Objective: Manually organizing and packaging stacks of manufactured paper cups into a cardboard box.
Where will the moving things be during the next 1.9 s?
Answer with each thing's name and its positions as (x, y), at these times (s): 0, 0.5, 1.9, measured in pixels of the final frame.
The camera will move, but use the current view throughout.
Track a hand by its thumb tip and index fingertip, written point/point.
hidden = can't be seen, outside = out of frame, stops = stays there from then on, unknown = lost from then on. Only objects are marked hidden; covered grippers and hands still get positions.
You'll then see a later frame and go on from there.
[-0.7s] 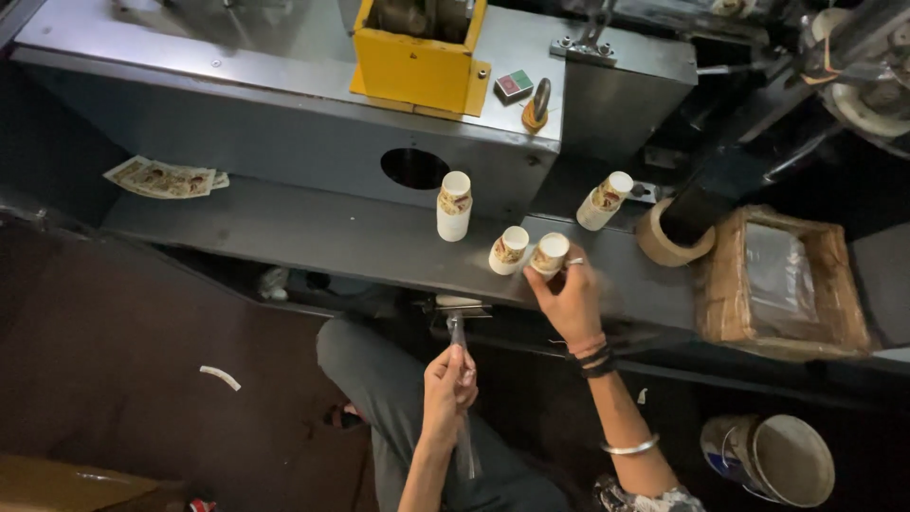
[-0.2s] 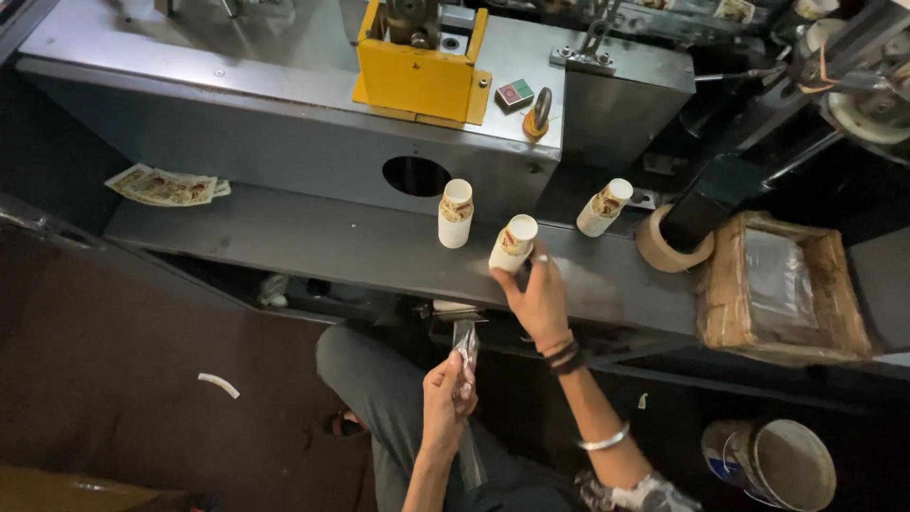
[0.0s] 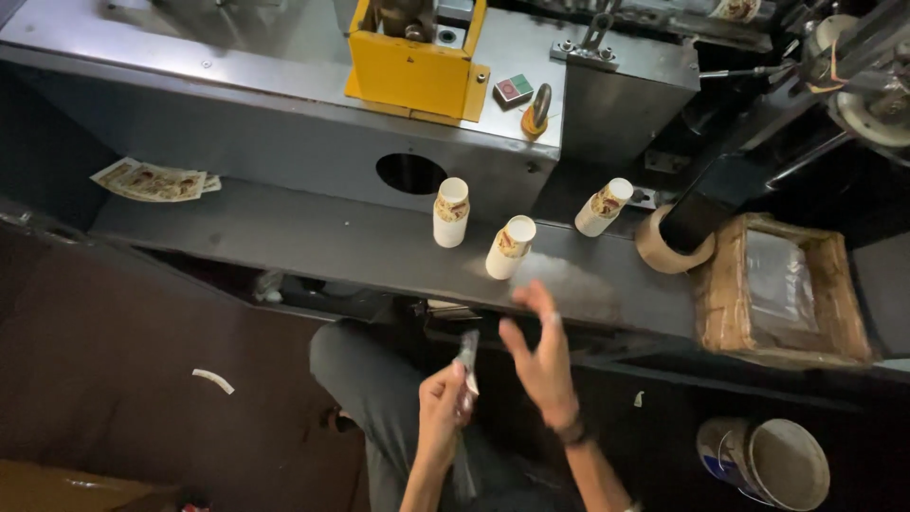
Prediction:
clear plastic sleeve: (465, 395) (437, 428) (457, 499)
left hand: (453, 364)/(470, 391) (442, 411)/(441, 406) (446, 483)/(443, 476)
right hand: (501, 326)/(532, 283) (437, 394)/(437, 397) (451, 480)/(470, 490)

